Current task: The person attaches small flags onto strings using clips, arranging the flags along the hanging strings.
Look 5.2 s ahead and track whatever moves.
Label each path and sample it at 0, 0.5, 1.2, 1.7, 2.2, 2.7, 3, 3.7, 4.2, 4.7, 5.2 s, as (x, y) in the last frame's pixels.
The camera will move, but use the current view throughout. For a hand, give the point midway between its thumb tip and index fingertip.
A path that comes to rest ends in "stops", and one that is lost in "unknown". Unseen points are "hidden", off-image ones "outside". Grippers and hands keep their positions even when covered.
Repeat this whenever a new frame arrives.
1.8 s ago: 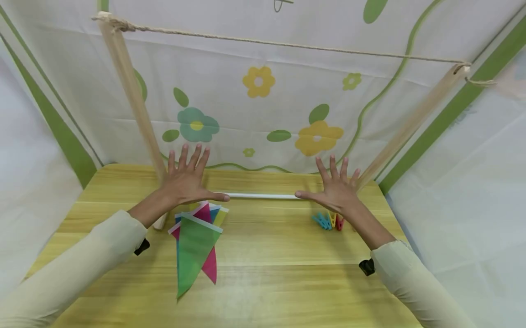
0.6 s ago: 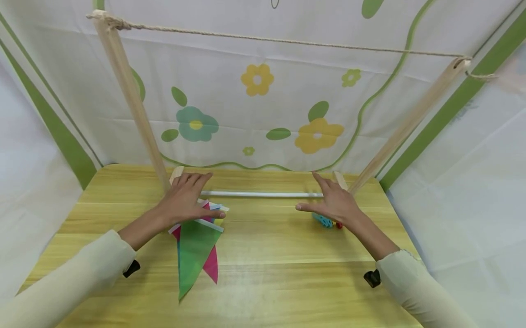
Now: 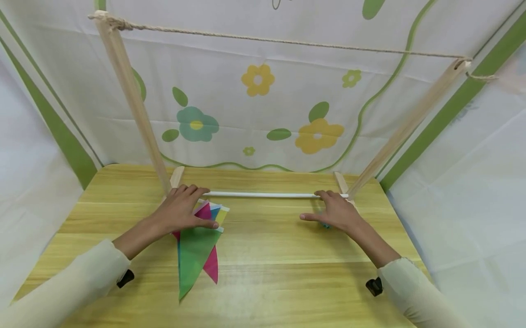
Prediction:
green triangular flag: (195, 249) (195, 249) (195, 249) (195, 252) (199, 244) (199, 234) (202, 227) (212, 206) (215, 190) (215, 177) (217, 166)
blue clothespin: (320, 217) (320, 217) (320, 217) (322, 214) (318, 209) (317, 203) (319, 199) (322, 193) (321, 186) (319, 173) (319, 167)
left hand: (212, 209) (200, 221) (193, 226) (194, 227) (197, 219) (197, 213) (195, 208) (199, 189) (201, 174) (198, 161) (197, 146)
right hand: (309, 205) (313, 217) (316, 220) (316, 218) (313, 209) (313, 203) (314, 200) (318, 194) (316, 186) (313, 173) (313, 163)

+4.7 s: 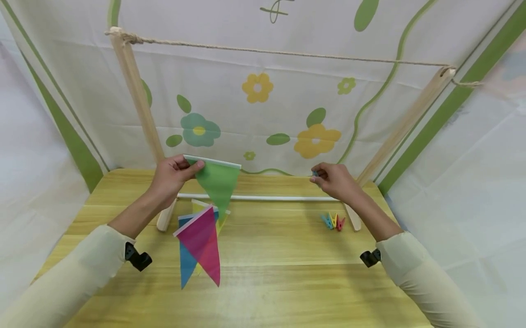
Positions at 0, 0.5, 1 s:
green triangular flag: (217, 179) (218, 167) (219, 156)
blue clothespin: (316, 174) (315, 168) (310, 158)
left hand: (201, 164) (200, 149) (200, 136)
right hand: (311, 175) (310, 165) (306, 153)

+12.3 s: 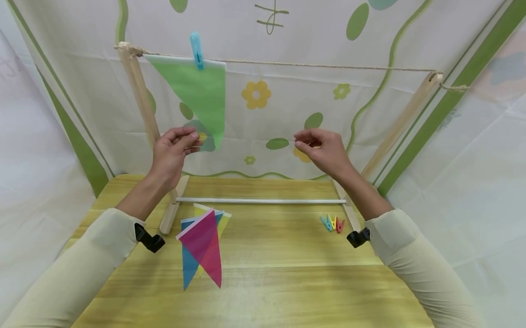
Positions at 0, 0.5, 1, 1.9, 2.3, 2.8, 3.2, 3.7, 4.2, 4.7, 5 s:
left hand: (194, 131) (200, 144) (203, 155) (204, 177) (206, 182) (203, 189) (204, 195) (200, 203) (194, 215) (188, 226) (184, 230)
right hand: (296, 140) (301, 151) (306, 160) (314, 177) (316, 185) (317, 191) (319, 198) (321, 208) (321, 218) (322, 223) (321, 224)

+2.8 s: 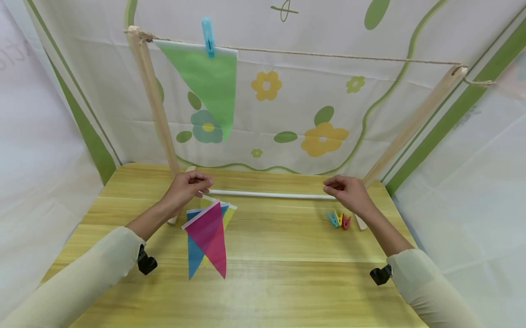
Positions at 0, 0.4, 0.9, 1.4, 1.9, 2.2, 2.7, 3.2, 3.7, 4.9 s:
pink triangular flag: (210, 235) (210, 235) (210, 235) (210, 235) (210, 235) (210, 234) (210, 234) (210, 232) (214, 224) (225, 214)
blue clothespin: (334, 220) (334, 220) (334, 220) (334, 220) (334, 220) (331, 220) (328, 216) (327, 209) (329, 201) (329, 201)
left hand: (210, 182) (210, 188) (206, 196) (201, 208) (194, 218) (191, 222) (191, 223) (193, 220) (202, 207) (219, 196)
right hand: (325, 188) (327, 194) (328, 204) (329, 215) (329, 220) (328, 221) (328, 221) (327, 210) (328, 197) (328, 194)

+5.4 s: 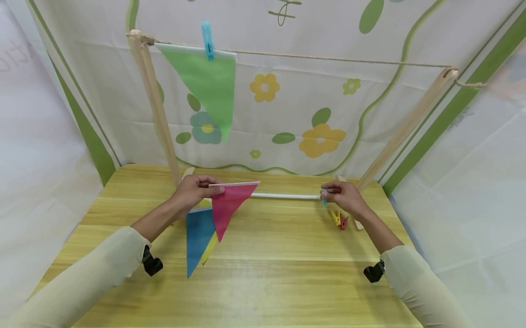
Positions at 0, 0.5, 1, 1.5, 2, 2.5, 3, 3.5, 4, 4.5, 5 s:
pink triangular flag: (229, 204) (233, 193) (240, 181) (245, 176) (248, 174) (251, 167) (255, 158) (258, 141) (263, 127) (261, 121) (262, 111)
blue clothespin: (325, 198) (324, 192) (324, 186) (324, 180) (323, 170) (320, 160) (319, 153) (318, 146) (318, 135) (319, 130) (315, 122)
left hand: (222, 187) (225, 181) (228, 174) (232, 167) (237, 164) (240, 156) (246, 141) (247, 125) (252, 109) (251, 101) (250, 89)
right hand: (323, 191) (323, 187) (322, 180) (322, 173) (320, 163) (318, 153) (317, 146) (316, 137) (316, 126) (317, 120) (313, 112)

